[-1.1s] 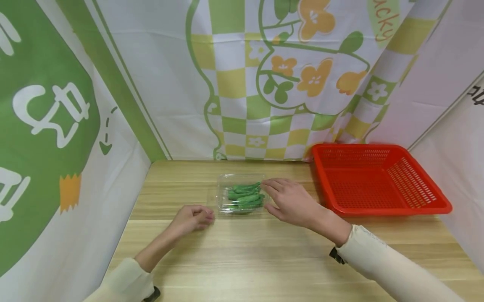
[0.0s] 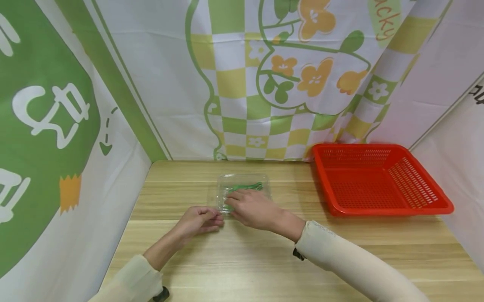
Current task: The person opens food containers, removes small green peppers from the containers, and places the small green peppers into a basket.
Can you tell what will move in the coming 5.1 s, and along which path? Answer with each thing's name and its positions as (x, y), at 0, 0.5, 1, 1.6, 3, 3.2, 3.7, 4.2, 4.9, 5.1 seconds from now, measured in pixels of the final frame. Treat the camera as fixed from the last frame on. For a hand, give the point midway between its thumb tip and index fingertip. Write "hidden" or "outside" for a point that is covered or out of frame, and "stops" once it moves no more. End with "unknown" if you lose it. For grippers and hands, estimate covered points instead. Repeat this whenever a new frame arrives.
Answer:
left hand: (212, 212) (213, 212) (213, 211) (214, 211) (213, 208) (213, 209) (212, 209) (212, 209) (197, 195) (200, 189)
right hand: (222, 206) (217, 209) (216, 209) (215, 208) (214, 207) (216, 203) (216, 205) (217, 199) (242, 187) (248, 185)

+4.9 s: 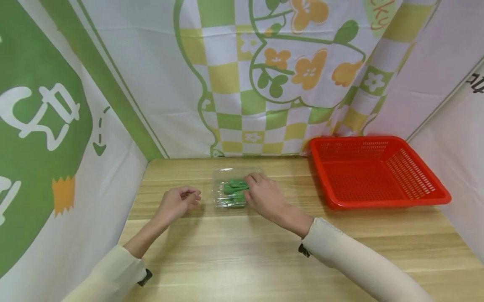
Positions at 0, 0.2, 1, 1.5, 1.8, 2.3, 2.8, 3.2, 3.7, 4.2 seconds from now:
left hand: (193, 193) (197, 187) (225, 183) (239, 190) (245, 194) (254, 199) (256, 200) (257, 200) (256, 199) (254, 204)
right hand: (238, 184) (245, 181) (265, 183) (268, 190) (266, 194) (262, 201) (260, 203) stops

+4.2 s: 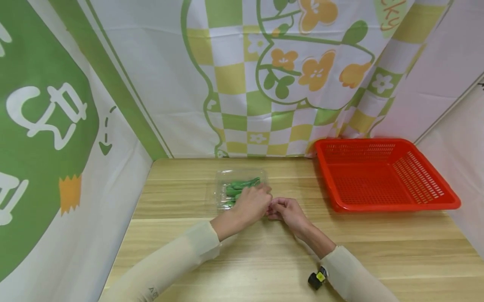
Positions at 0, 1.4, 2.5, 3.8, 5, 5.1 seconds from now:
left hand: (258, 205) (260, 198) (260, 193) (239, 158) (220, 146) (221, 150)
right hand: (261, 204) (259, 206) (260, 205) (267, 207) (269, 218) (269, 218)

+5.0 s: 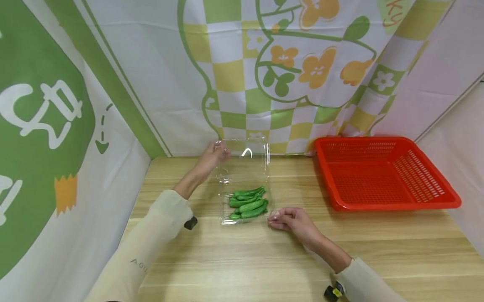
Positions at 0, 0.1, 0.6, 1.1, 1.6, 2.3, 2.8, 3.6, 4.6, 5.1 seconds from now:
left hand: (218, 145) (220, 148) (222, 161) (224, 169) (223, 173) (215, 175) (215, 181) (214, 188) (216, 191) (216, 192)
right hand: (268, 217) (268, 217) (267, 221) (265, 223) (265, 223) (266, 222) (270, 220) (265, 201) (249, 205) (243, 207)

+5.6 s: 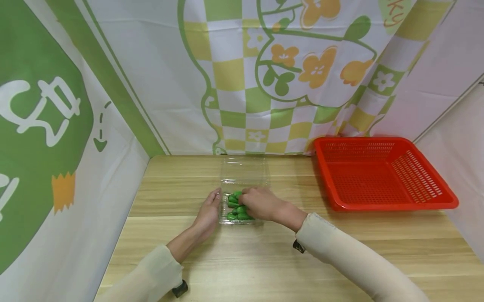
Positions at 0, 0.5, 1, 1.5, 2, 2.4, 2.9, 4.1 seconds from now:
small green pepper: (242, 209) (238, 209) (238, 206) (240, 202) (239, 199) (241, 195) (251, 178) (310, 135)
right hand: (241, 207) (239, 207) (239, 205) (241, 202) (240, 199) (241, 196) (249, 181) (308, 142)

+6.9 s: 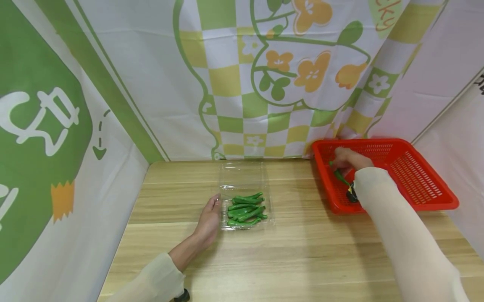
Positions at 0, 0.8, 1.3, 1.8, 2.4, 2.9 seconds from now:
small green pepper: (339, 174) (338, 185) (337, 191) stops
right hand: (326, 168) (319, 170) (322, 169) (326, 161) (320, 153) (293, 159)

